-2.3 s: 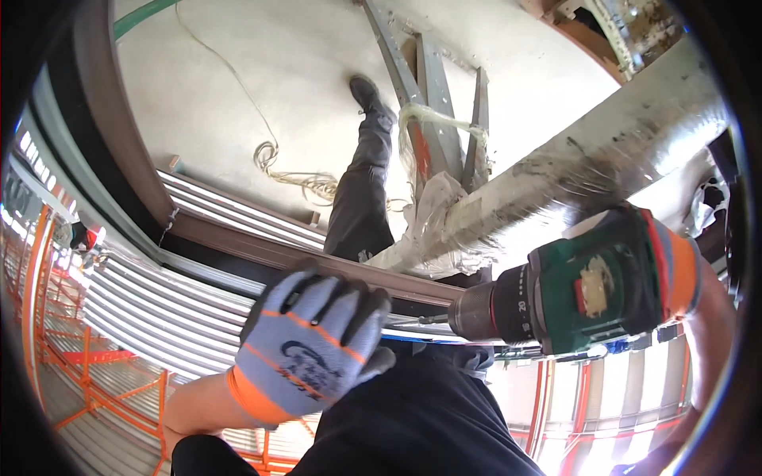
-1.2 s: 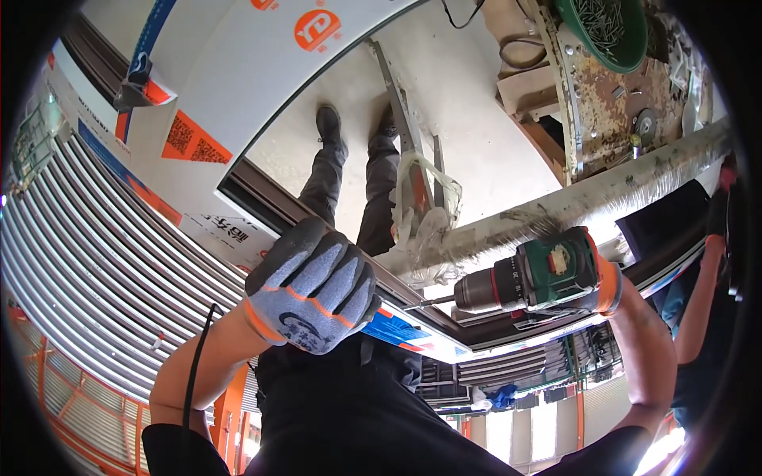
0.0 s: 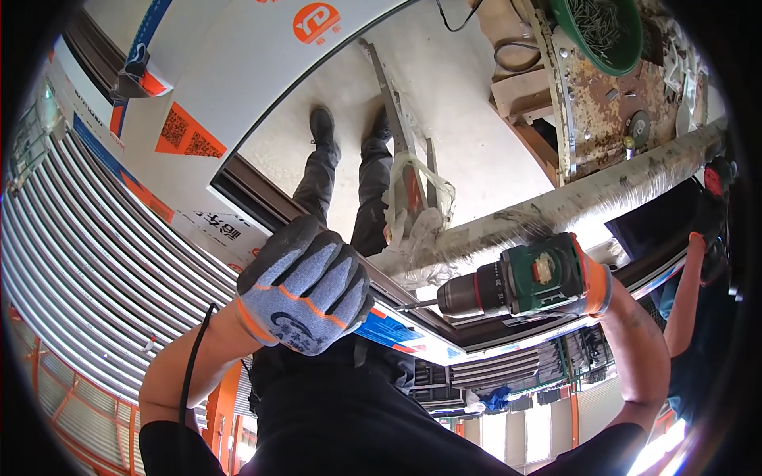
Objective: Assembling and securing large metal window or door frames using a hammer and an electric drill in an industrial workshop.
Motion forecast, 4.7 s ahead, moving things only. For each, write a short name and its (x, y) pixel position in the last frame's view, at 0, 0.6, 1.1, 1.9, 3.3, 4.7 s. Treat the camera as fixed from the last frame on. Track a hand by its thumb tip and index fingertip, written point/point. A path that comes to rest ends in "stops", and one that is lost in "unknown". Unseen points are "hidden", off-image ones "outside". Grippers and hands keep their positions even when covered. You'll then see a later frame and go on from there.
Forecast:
green cordless drill: (524, 282) (521, 276) (516, 254) (518, 261) (511, 274) (488, 268)
left hand: (357, 300)/(347, 274) (346, 293)/(339, 267) (334, 291)/(331, 266) (335, 300)/(338, 269) (343, 296)/(344, 272) (346, 296)/(338, 272)
right hand: (526, 304)/(512, 279) (521, 300)/(505, 265) (522, 299)/(508, 250) (528, 301)/(504, 249) (516, 307)/(489, 261) (508, 302)/(482, 258)

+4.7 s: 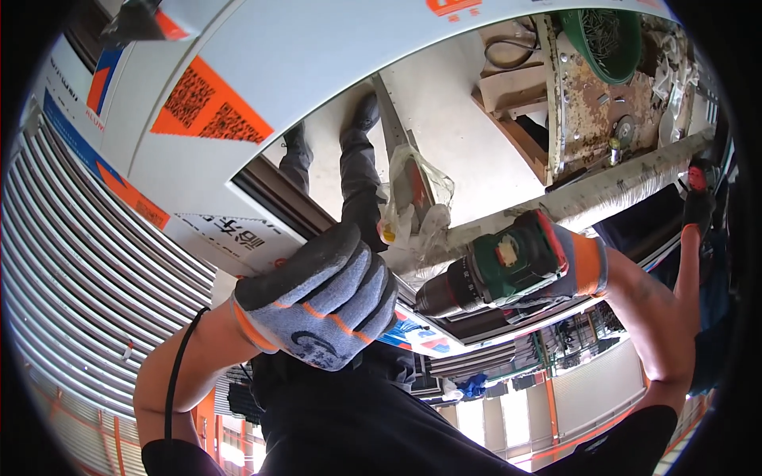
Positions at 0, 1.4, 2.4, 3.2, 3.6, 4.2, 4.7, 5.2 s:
green cordless drill: (502, 268) (492, 344) (445, 288) (357, 462) (330, 466) (492, 402) (502, 386) (493, 324)
left hand: (366, 302)/(360, 276) (643, 54)/(639, 40) (650, 59)/(647, 45) unknown
right hand: (522, 301)/(497, 258) (492, 332)/(502, 316) (425, 295)/(428, 277) (320, 450)/(386, 470) (279, 450)/outside (438, 440)/(529, 356) (459, 426)/(550, 323) (449, 341)/(510, 299)

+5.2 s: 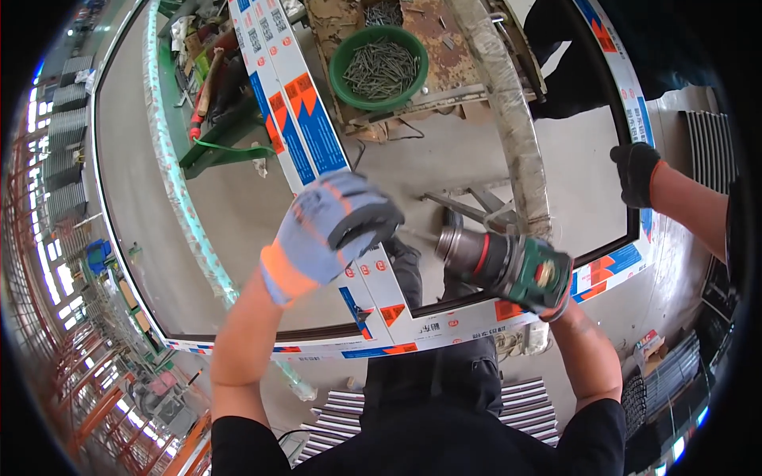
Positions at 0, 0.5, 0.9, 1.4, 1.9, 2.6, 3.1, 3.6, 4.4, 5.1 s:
green cordless drill: (510, 267) (486, 216) (479, 210) (470, 217) (479, 226) (489, 230) (492, 230) (498, 231) (489, 231) (479, 237)
small metal screw: (390, 228) (402, 195) (395, 213) (386, 235) (391, 248) (404, 253) (408, 254) (416, 254) (411, 253) hidden
left hand: (376, 232)/(389, 216) (388, 199)/(385, 183) (366, 224)/(365, 213) (361, 230)/(365, 219) (341, 218)/(364, 189) (347, 221)/(368, 192) stops
right hand: (498, 293)/(492, 258) (481, 237)/(472, 219) (475, 242)/(462, 215) (473, 249)/(455, 220) (480, 250)/(464, 229) (487, 250)/(472, 230) (488, 245)/(476, 233) (494, 245)/(479, 230) (489, 247)/(475, 226) (476, 238)/(466, 232)

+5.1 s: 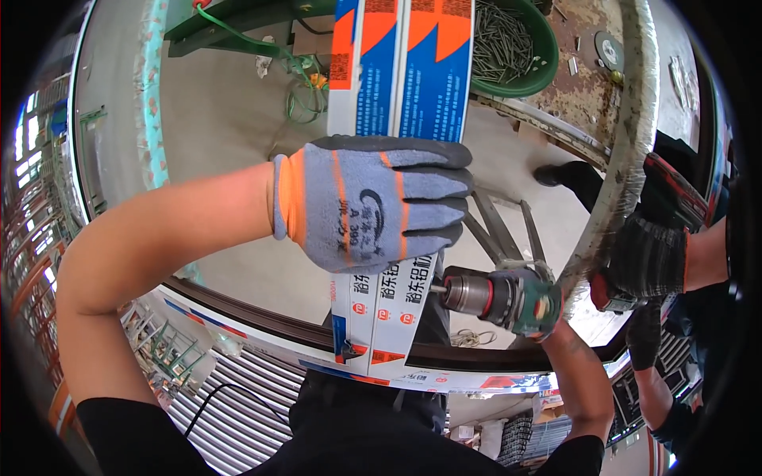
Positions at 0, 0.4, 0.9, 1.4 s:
green cordless drill: (506, 299) (503, 292) (528, 216) (535, 13)
left hand: (394, 244)/(441, 223) (390, 246)/(442, 226) (404, 233)/(451, 215) (423, 233)/(456, 212)
right hand: (504, 300)/(493, 283) (487, 308)/(480, 271) (509, 220)/(516, 202) (533, 46)/(544, 30)

